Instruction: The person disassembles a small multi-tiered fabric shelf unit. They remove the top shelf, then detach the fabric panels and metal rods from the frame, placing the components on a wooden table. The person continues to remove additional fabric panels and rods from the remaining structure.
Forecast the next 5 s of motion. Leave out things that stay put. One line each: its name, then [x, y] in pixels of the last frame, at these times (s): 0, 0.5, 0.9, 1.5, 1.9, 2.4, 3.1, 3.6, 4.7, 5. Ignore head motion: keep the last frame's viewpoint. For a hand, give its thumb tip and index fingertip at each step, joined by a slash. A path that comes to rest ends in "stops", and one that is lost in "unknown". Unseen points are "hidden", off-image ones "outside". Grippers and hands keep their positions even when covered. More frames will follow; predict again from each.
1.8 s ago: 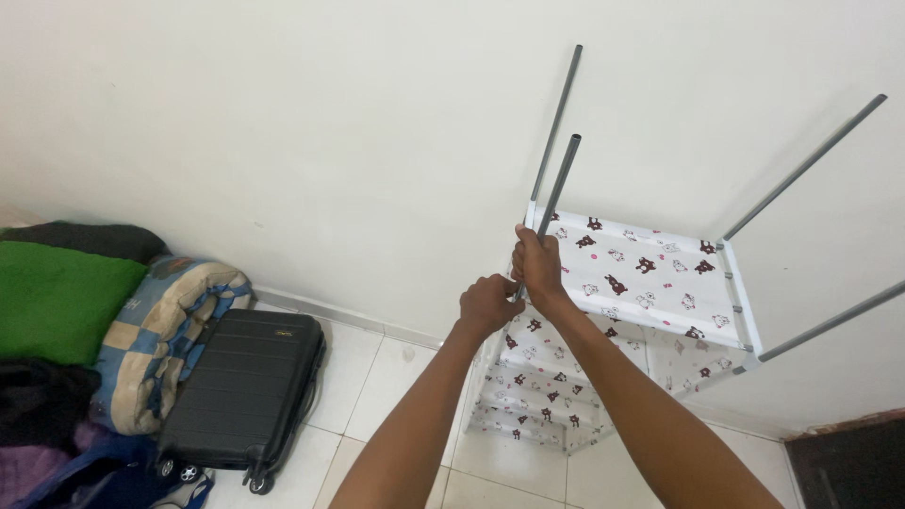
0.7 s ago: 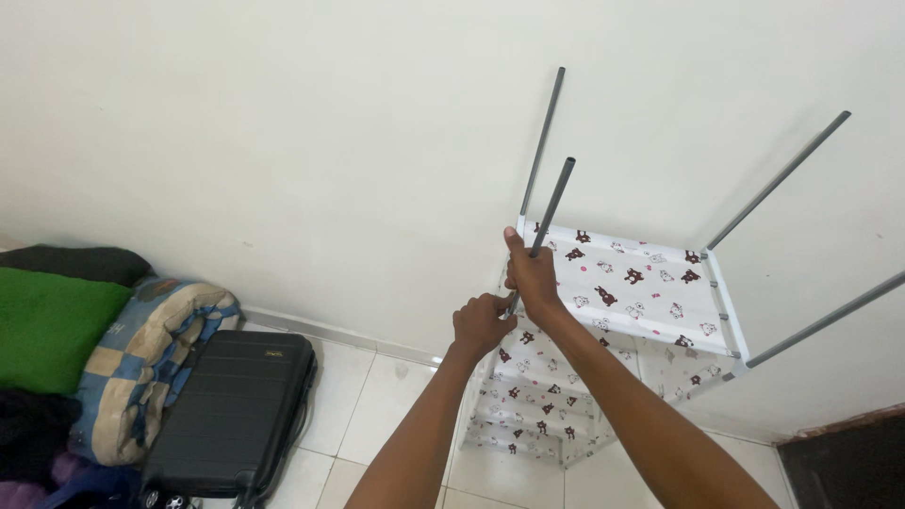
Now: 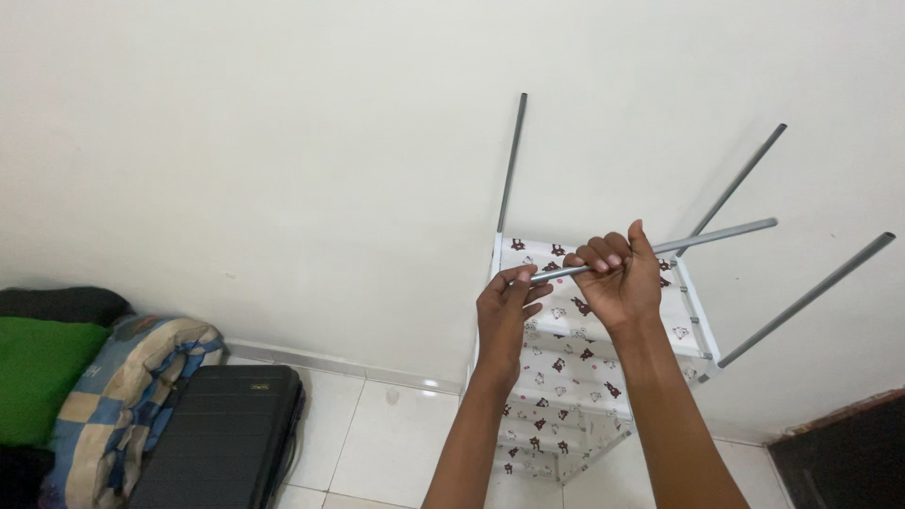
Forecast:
gray metal rod: [648, 252] [641, 305] [747, 378] outside hidden hidden hidden hidden hidden hidden
left hand: [521, 275]/[531, 270] [527, 284]/[511, 283] [622, 332]/[613, 311] outside outside unknown
right hand: [639, 214]/[626, 254] [754, 332]/[762, 318] outside outside unknown

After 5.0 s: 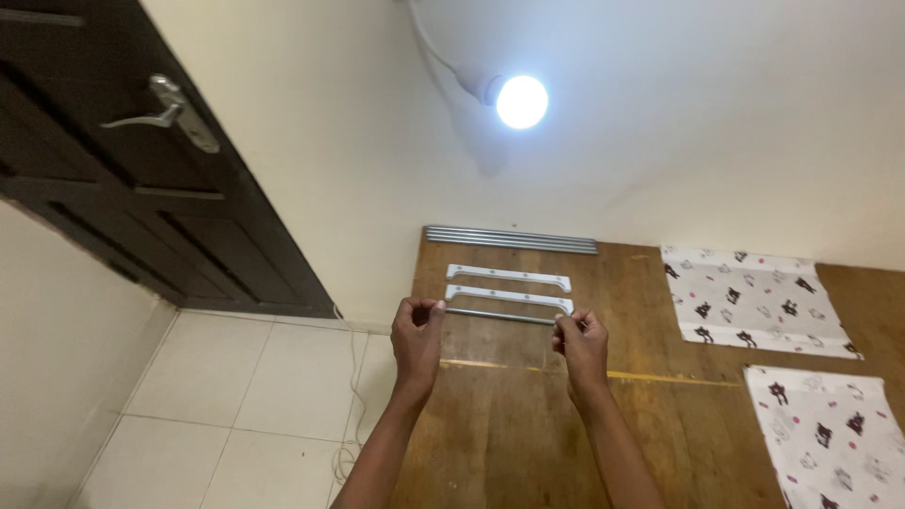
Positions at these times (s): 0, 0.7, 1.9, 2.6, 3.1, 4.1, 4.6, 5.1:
left hand: [440, 302]/[435, 302] outside unknown
right hand: [557, 314]/[571, 325] [43, 466]/[84, 407] unknown

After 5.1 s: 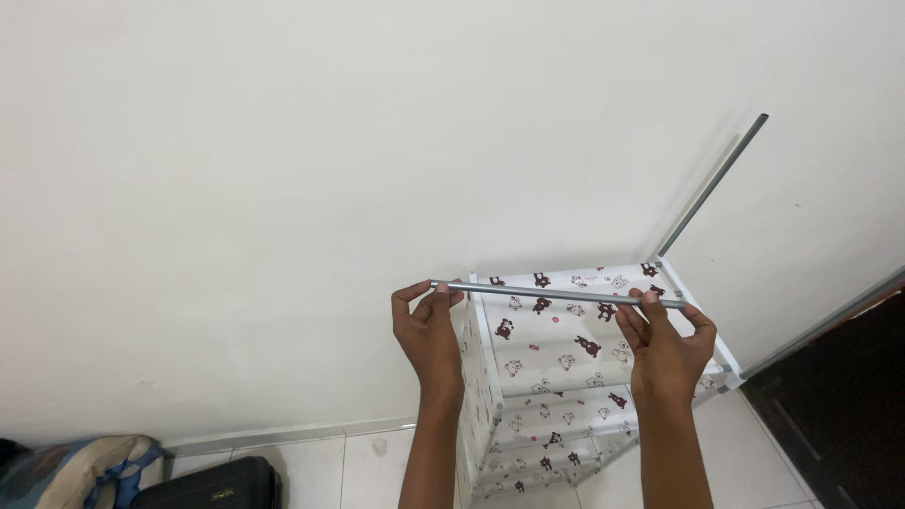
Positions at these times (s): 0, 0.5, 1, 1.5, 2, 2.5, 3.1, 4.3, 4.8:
gray metal rod: [559, 294] [576, 320] [713, 403] outside outside hidden hidden hidden outside
left hand: [440, 285]/[430, 285] [451, 307]/[449, 307] [575, 343]/[571, 343] [799, 460]/[798, 443] outside unknown
right hand: [653, 299]/[677, 305] [702, 341]/[707, 343] [893, 491]/[889, 492] outside unknown

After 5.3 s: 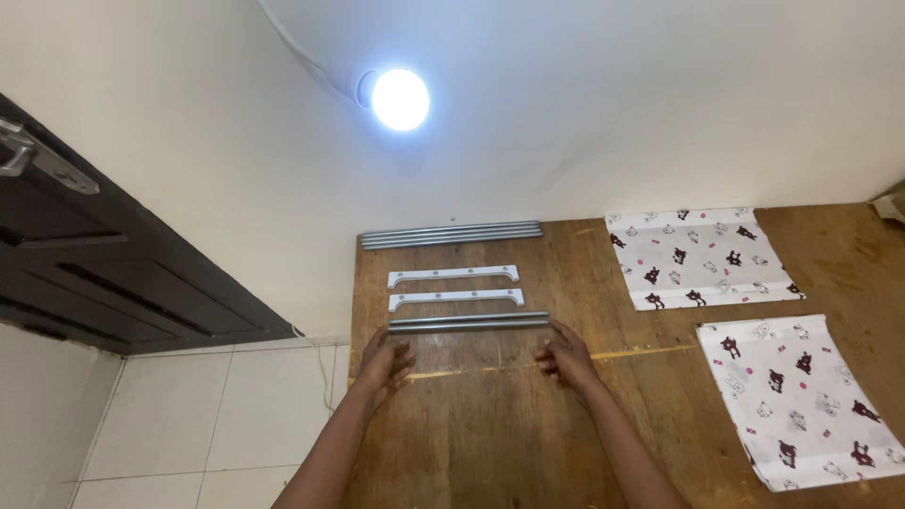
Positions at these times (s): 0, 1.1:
gray metal rod: [468, 327] [422, 340]
left hand: [400, 343]/[385, 326] [311, 348]/[321, 338]
right hand: [550, 347]/[552, 322] [459, 310]/[479, 331]

